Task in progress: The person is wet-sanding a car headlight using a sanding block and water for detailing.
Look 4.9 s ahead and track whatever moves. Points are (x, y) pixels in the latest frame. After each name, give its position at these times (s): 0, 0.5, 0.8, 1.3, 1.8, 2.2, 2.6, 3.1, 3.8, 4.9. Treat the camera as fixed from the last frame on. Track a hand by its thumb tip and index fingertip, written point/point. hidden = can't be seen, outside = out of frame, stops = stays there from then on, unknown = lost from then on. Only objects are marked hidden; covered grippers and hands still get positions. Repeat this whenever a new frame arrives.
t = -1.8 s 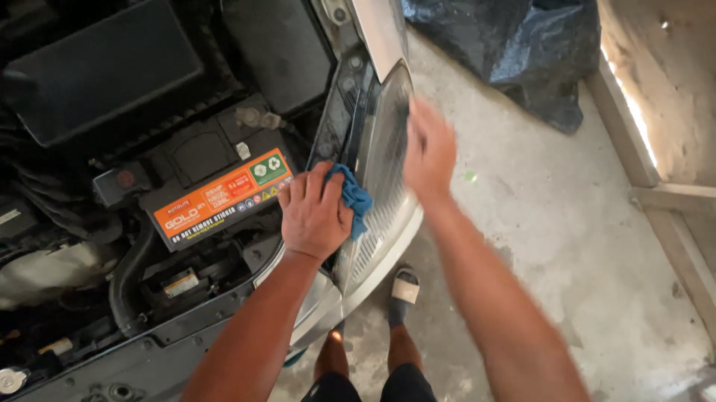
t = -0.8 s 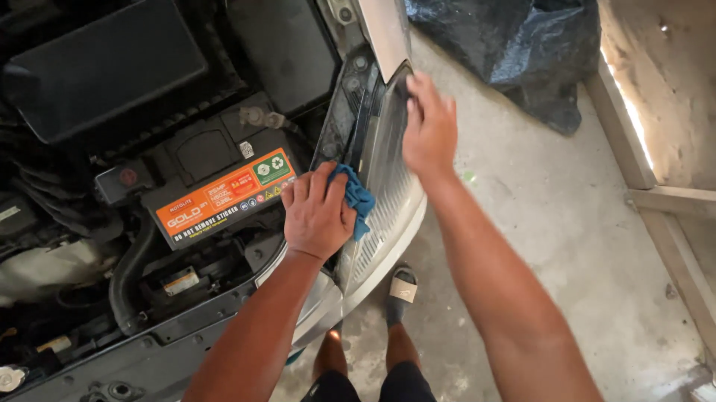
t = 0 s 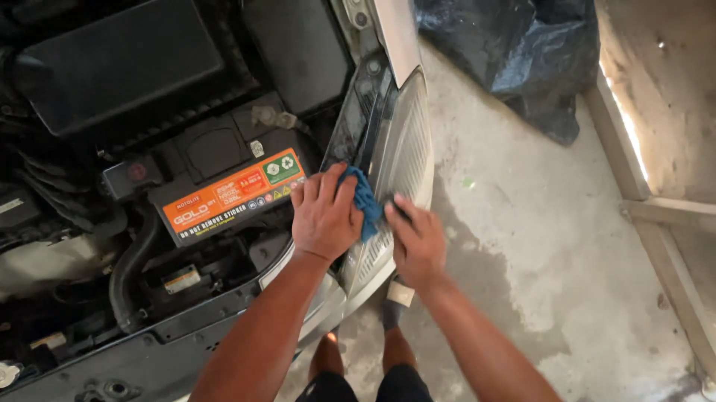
black sanding block: (396, 212) (391, 209) (390, 190) (403, 197) (412, 197) (430, 143) (422, 92) (417, 95) (419, 136) (417, 110)
right hand: (398, 225)/(387, 207) (395, 224)/(383, 206) (394, 207)/(381, 185) (410, 204)/(403, 187) (415, 206)/(416, 193) (428, 151)/(431, 135) (426, 116)/(426, 98) (420, 119)/(417, 97) (419, 157)/(416, 134) (415, 128)/(416, 107)

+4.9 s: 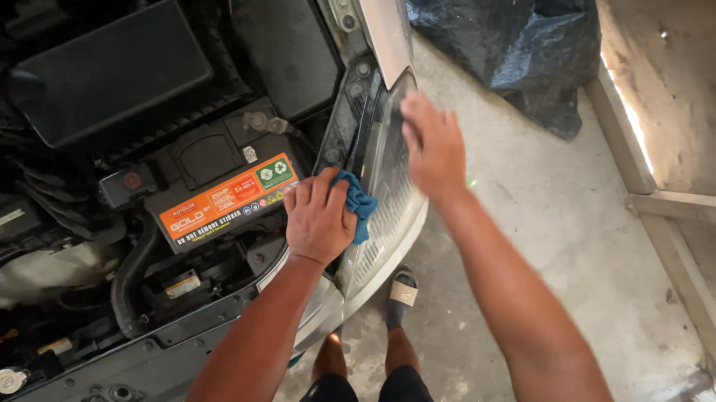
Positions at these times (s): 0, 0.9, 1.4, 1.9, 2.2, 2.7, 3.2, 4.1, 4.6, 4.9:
black sanding block: (407, 112) (401, 124) (388, 148) (395, 175) (416, 130) (428, 156) (435, 152) (444, 199) (470, 231) (474, 242)
blue cloth: (356, 202) (357, 203) (358, 204) (357, 202) (357, 202) (356, 201) (359, 201) (384, 184) (398, 137) (391, 205)
left hand: (348, 206)/(345, 182) (348, 205)/(344, 180) (349, 208)/(345, 183) (350, 206)/(346, 181) (348, 206)/(345, 182) (347, 208)/(345, 182) (350, 208)/(346, 182) (366, 185)/(367, 162) (436, 178)/(438, 136) (397, 228)/(412, 180)
right hand: (406, 129)/(406, 109) (402, 139)/(400, 117) (395, 157)/(389, 135) (402, 181)/(396, 163) (413, 137)/(419, 111) (422, 156)/(425, 137) (428, 154)/(430, 137) (439, 205)/(436, 189) (470, 227)/(470, 212) (475, 231)/(474, 217)

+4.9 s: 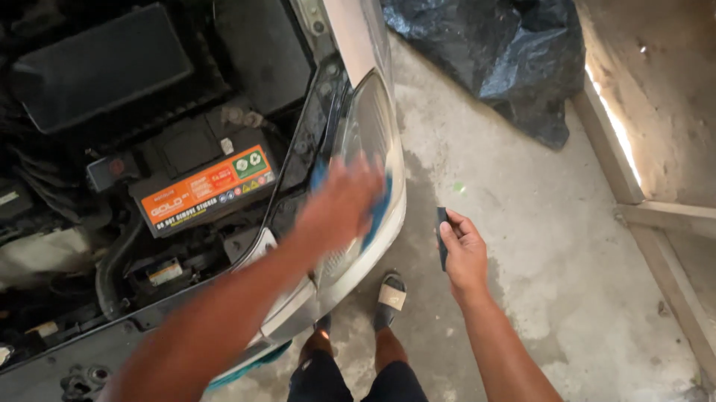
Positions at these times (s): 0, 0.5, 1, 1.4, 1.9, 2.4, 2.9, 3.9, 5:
black sanding block: (442, 237) (432, 206) (335, 253) (359, 209) (359, 223) (347, 216) (360, 217) (355, 191) (350, 196)
blue cloth: (360, 198) (337, 235) (289, 201) stops
left hand: (366, 220)/(380, 174) (336, 264)/(354, 232) (283, 217)/(279, 191) (289, 218)/(282, 189) stops
right hand: (442, 227)/(443, 213) (430, 199)/(434, 187) (335, 262)/(337, 249) (358, 210)/(363, 197) (358, 225)/(364, 212) (344, 224)/(344, 214) (355, 222)/(358, 212) (351, 207)/(353, 193) (351, 205)/(352, 193)

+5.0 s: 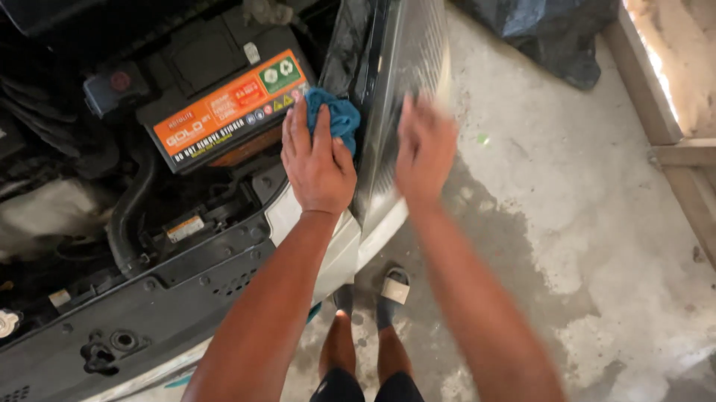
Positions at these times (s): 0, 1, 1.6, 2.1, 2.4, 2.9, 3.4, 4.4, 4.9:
black sanding block: (405, 112) (424, 56) (434, 118) (416, 57) (386, 159) (378, 188) (395, 164) (443, 233) (446, 277)
blue cloth: (336, 117) (335, 119) (337, 120) (335, 122) (335, 119) (335, 118) (337, 114) (366, 209) (399, 140)
left hand: (337, 140)/(324, 106) (339, 141)/(324, 108) (339, 141)/(324, 108) (338, 142)/(323, 110) (340, 141)/(324, 109) (337, 141)/(323, 108) (333, 127)/(325, 99) (371, 246)/(393, 218) (425, 175)/(446, 142)
right hand: (405, 124)/(408, 106) (423, 74)/(429, 49) (429, 117)/(436, 99) (414, 76)/(417, 50) (395, 176)/(382, 153) (383, 203)/(372, 185) (395, 182)/(394, 162) (453, 219)/(447, 208) (454, 264)/(449, 253)

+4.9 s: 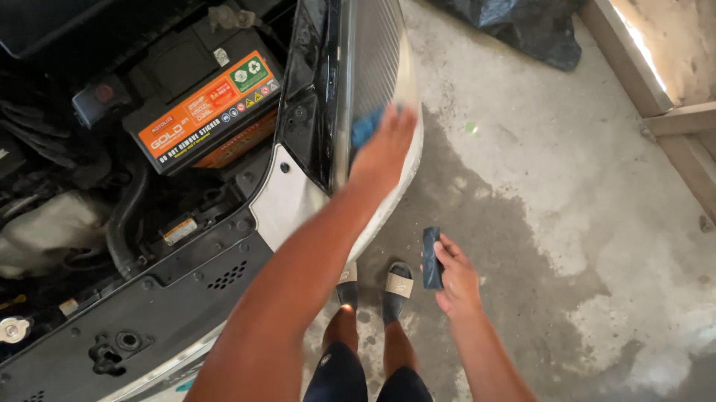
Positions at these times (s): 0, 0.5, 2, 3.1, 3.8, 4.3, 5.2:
black sanding block: (432, 258) (415, 261) (415, 64) (404, 58) (363, 131) (387, 127) (411, 115)
blue cloth: (369, 127) (327, 198) (336, 69) stops
left hand: (398, 159)/(414, 125) (345, 232)/(366, 204) (343, 108)/(336, 70) stops
right hand: (438, 244)/(433, 234) (421, 247)/(417, 239) (414, 81)/(416, 73) (407, 67)/(410, 50) (364, 155)/(369, 130) (385, 143)/(397, 115) (404, 137)/(413, 117)

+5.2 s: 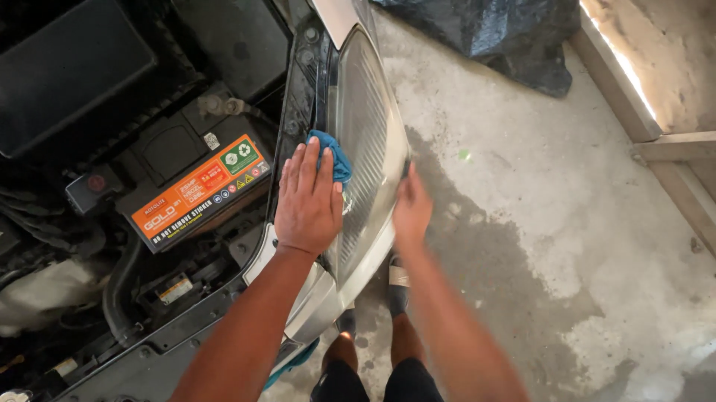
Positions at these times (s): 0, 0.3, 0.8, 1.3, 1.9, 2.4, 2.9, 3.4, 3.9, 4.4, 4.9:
black sanding block: (406, 171) (411, 167) (412, 165) (413, 160) (403, 169) (394, 163) (393, 149) (391, 131) (404, 148) (405, 149) (410, 151)
right hand: (400, 192)/(409, 172) (408, 178)/(416, 161) (408, 180)/(415, 163) (407, 181)/(410, 165) (402, 185)/(410, 166) (398, 177)/(404, 156) (398, 166)/(402, 142) (400, 146)/(399, 120) (407, 164)/(413, 140) (388, 169)/(413, 145) (402, 168)/(417, 151)

